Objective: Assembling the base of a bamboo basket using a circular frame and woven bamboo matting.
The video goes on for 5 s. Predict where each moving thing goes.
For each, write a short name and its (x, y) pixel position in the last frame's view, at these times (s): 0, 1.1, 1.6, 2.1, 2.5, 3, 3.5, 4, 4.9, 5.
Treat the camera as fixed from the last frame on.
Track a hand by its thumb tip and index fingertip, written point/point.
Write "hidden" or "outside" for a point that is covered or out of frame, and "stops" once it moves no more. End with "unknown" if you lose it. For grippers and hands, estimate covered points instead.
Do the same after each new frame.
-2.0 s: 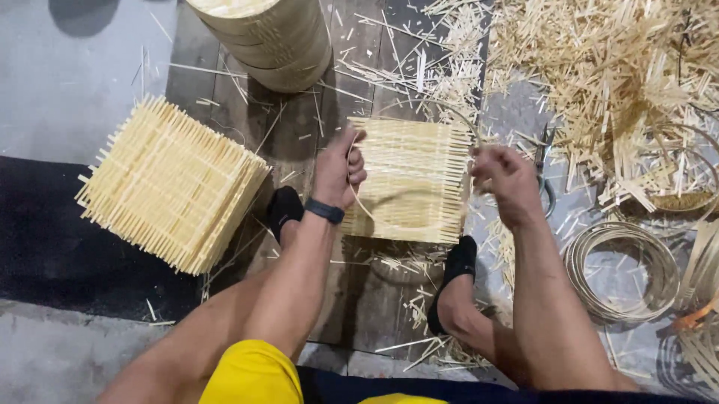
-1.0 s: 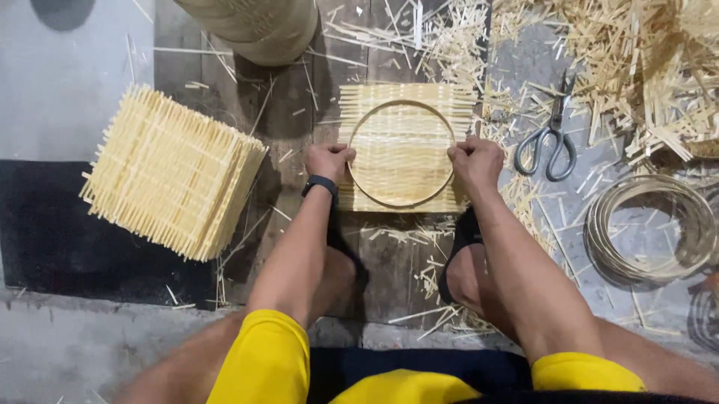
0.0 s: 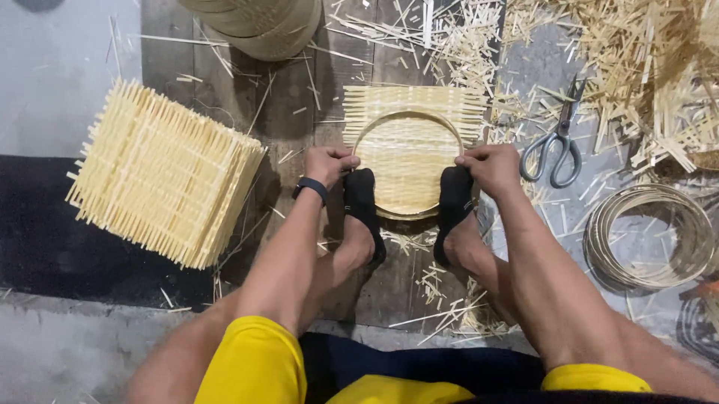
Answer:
bamboo hoop: (408, 165) (413, 165) (426, 131) (401, 157) (420, 153) (423, 154) (416, 155) (416, 162) (425, 164) (425, 162)
woven bamboo mat: (411, 153) (413, 159) (435, 130) (412, 154) (431, 147) (434, 149) (425, 151) (423, 157) (432, 160) (433, 159)
round wooden mold with block handle: hidden hidden hidden (405, 154) (419, 151) (423, 152) (417, 155) (420, 161) (429, 167) (429, 165)
large metal scissors: (561, 135) (561, 135) (561, 135) (548, 135) (533, 146) (533, 155) (511, 159) (491, 171) (483, 153) (485, 153)
left hand: (356, 160)/(351, 154) (408, 106)/(396, 120) (400, 150)/(408, 120) (430, 177)/(387, 120) (435, 182)/(429, 122) (435, 178)/(441, 122) (434, 171)/(416, 123) (456, 171)/(409, 128) (448, 197)/(448, 140) (448, 190)/(444, 136)
right hand: (459, 160)/(466, 155) (430, 115)/(433, 128) (578, 166)/(575, 168) (515, 177)/(547, 166) (522, 173)/(531, 176) (513, 178)/(532, 173) (488, 172)/(487, 186) (481, 189)/(503, 174) (482, 173)/(511, 161) (496, 166)/(509, 160)

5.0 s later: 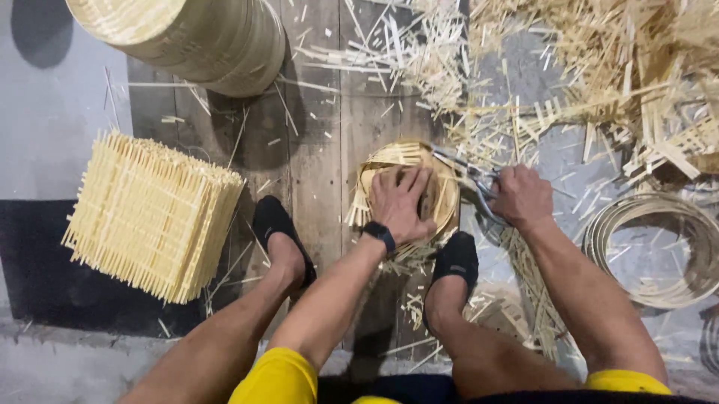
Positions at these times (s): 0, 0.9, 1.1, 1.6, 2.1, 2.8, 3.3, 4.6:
large metal scissors: (474, 177) (479, 177) (466, 170) (465, 169) (469, 172) (464, 167) (465, 165) (568, 118)
left hand: (434, 220)/(425, 165) (409, 225)/(409, 161) (402, 227)/(416, 166) (426, 223)/(410, 162) (390, 211)/(422, 178) (425, 217)/(390, 158) (410, 226)/(412, 159) (428, 216)/(377, 167)
right hand: (493, 186)/(508, 178) (494, 189)/(508, 177) (481, 182)/(503, 167) (469, 182)/(495, 162) (490, 186)/(502, 168) (470, 183)/(494, 159) (482, 178)/(502, 167) (551, 129)/(568, 138)

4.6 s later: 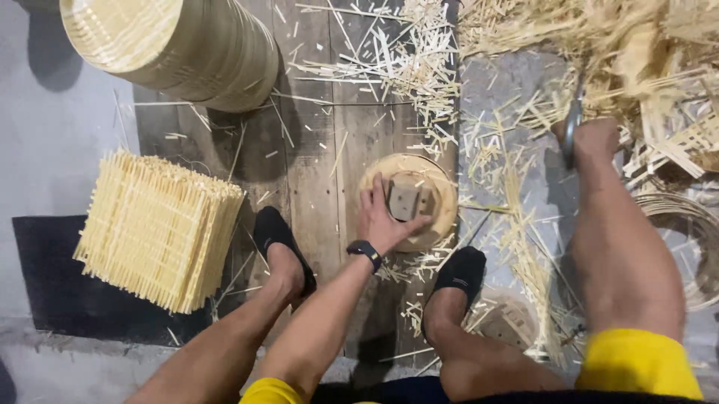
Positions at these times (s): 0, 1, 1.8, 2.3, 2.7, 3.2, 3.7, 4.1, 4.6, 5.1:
bamboo hoop: (408, 202) (419, 213) (422, 200) (399, 215) (392, 202) (393, 210) (398, 200) (389, 187) (383, 172) outside
woven bamboo mat: (408, 202) (419, 213) (422, 201) (399, 215) (392, 202) (393, 210) (398, 201) (389, 187) (383, 172) outside
round wooden mold with block handle: (409, 201) (418, 215) (423, 199) (402, 215) (388, 203) (386, 212) (516, 158) (522, 181) (506, 182) (498, 184)
large metal scissors: (574, 114) (534, 160) stops
left hand: (428, 221)/(375, 172) (389, 157)/(386, 153) (405, 235)/(413, 229) (363, 210)/(352, 194) (340, 220)/(357, 221) (332, 217)/(353, 210) (366, 190)/(347, 178) (420, 242)/(418, 219) (366, 234)/(376, 211) (151, 38)/(145, 17)
right hand: (558, 126)/(577, 134) (461, 208)/(467, 209) (456, 227)/(453, 229) (416, 261)/(414, 191) (361, 222)/(393, 175) (367, 233)/(394, 179) (526, 169)/(570, 137) (535, 192)/(565, 164) (514, 193)/(550, 164) (503, 192)/(541, 165)

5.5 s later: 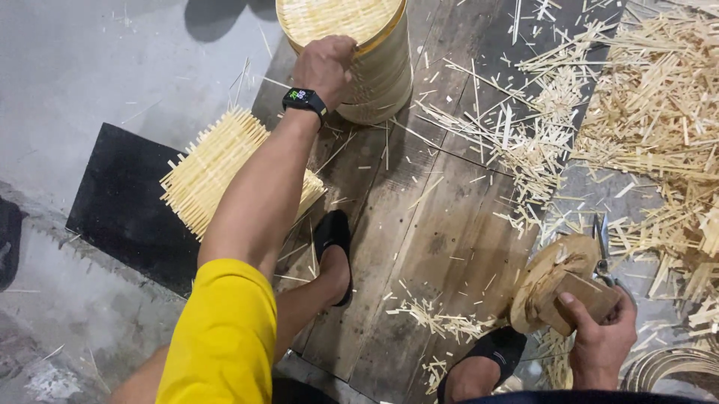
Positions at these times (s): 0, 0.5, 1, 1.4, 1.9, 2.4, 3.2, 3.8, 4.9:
bamboo hoop: (340, 11) (343, 19) (344, 31) stops
woven bamboo mat: (340, 13) (343, 21) (344, 33) stops
round wooden mold with block handle: (563, 288) (561, 290) (480, 251) (467, 241) (469, 243) (470, 237) hidden hidden hidden
woven bamboo mat: (227, 172) (227, 172) (227, 172) (227, 172) (235, 187) (245, 184) (439, 224) (477, 235) (489, 234)
left hand: (342, 65)/(348, 53) (338, 80)/(350, 63) (444, 237)/(442, 237) (349, 199)/(355, 170) (272, 223)/(252, 209) (211, 219)/(200, 223) (368, 210)/(363, 200) (422, 231)/(410, 221) (448, 282)/(447, 285)
right hand: (569, 296)/(609, 289) (565, 298)/(607, 291) (514, 256)/(499, 239) (507, 274)/(499, 268) (508, 278)/(497, 279) (512, 281)/(501, 282) (571, 267)/(532, 252) (519, 260)/(524, 257) (523, 257)/(535, 253)

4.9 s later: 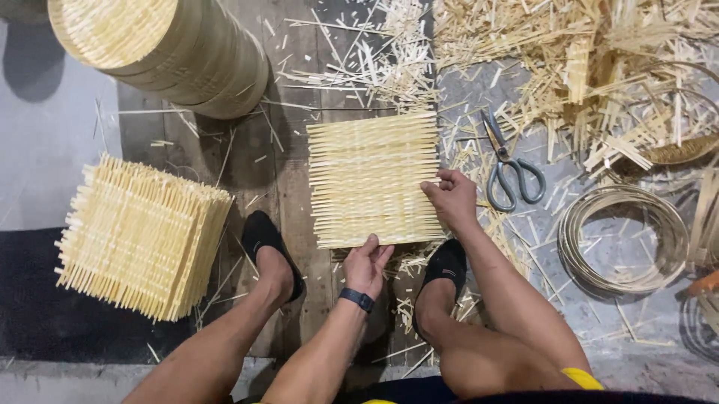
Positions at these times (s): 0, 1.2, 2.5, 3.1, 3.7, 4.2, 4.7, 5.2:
bamboo hoop: hidden (626, 251) (425, 298) (424, 314) (384, 207) (387, 193) (357, 154) (360, 162)
left hand: (373, 236)/(373, 239) (429, 304)/(431, 304) (377, 220)/(386, 209) (339, 178)/(358, 235) (295, 162)/(312, 177) (301, 166)/(312, 192) (277, 169)/(298, 200) (281, 171)/(303, 197)
right hand: (423, 184)/(434, 175) (589, 267)/(581, 250) (411, 235)/(414, 211) (366, 249)/(371, 243) (478, 153)/(448, 177) (476, 143)/(451, 171) (452, 164)/(410, 182) (439, 168)/(442, 155)

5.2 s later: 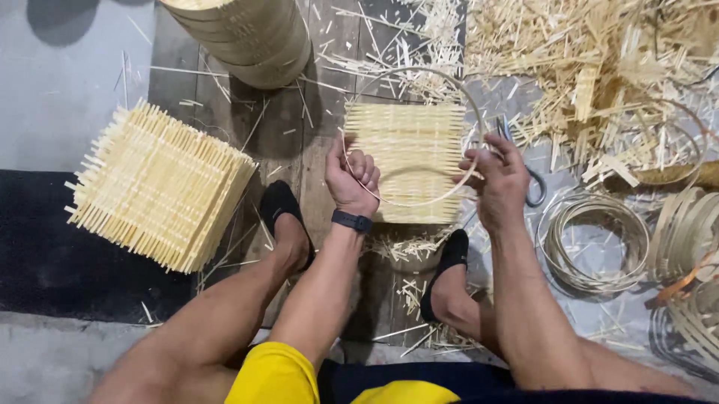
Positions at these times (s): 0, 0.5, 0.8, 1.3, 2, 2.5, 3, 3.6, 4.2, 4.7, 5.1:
large metal scissors: (517, 159) (517, 159) (517, 159) (517, 159) (517, 159) (517, 159) (517, 159) (517, 159) (495, 178) (488, 211) (452, 223)
woven bamboo mat: (403, 163) (403, 163) (403, 163) (403, 163) (403, 163) (416, 156) (403, 178) (427, 148) (399, 175) (404, 186) (403, 182)
bamboo hoop: (412, 137) (401, 173) (399, 175) (400, 178) (397, 189) (409, 173) (402, 187) (422, 150) (388, 182) (396, 194) (396, 191)
left hand: (333, 138)/(352, 164) (351, 175)/(348, 172) (350, 177)/(345, 172) (353, 181)/(344, 177) (350, 191)/(341, 185) (395, 131)/(395, 130) (394, 138)/(394, 141) (404, 165)/(402, 146) (416, 205)/(398, 156) (417, 197)/(413, 171) (419, 201)/(386, 155)
right hand: (484, 150)/(485, 140) (447, 170)/(454, 162) (445, 172)/(451, 166) (446, 173)/(453, 169) (435, 188)/(443, 174) (377, 221)/(385, 181) (417, 141)/(417, 149) (566, 168)/(572, 176) (490, 209)/(507, 200) (473, 228)/(488, 233) (438, 207)/(440, 225)

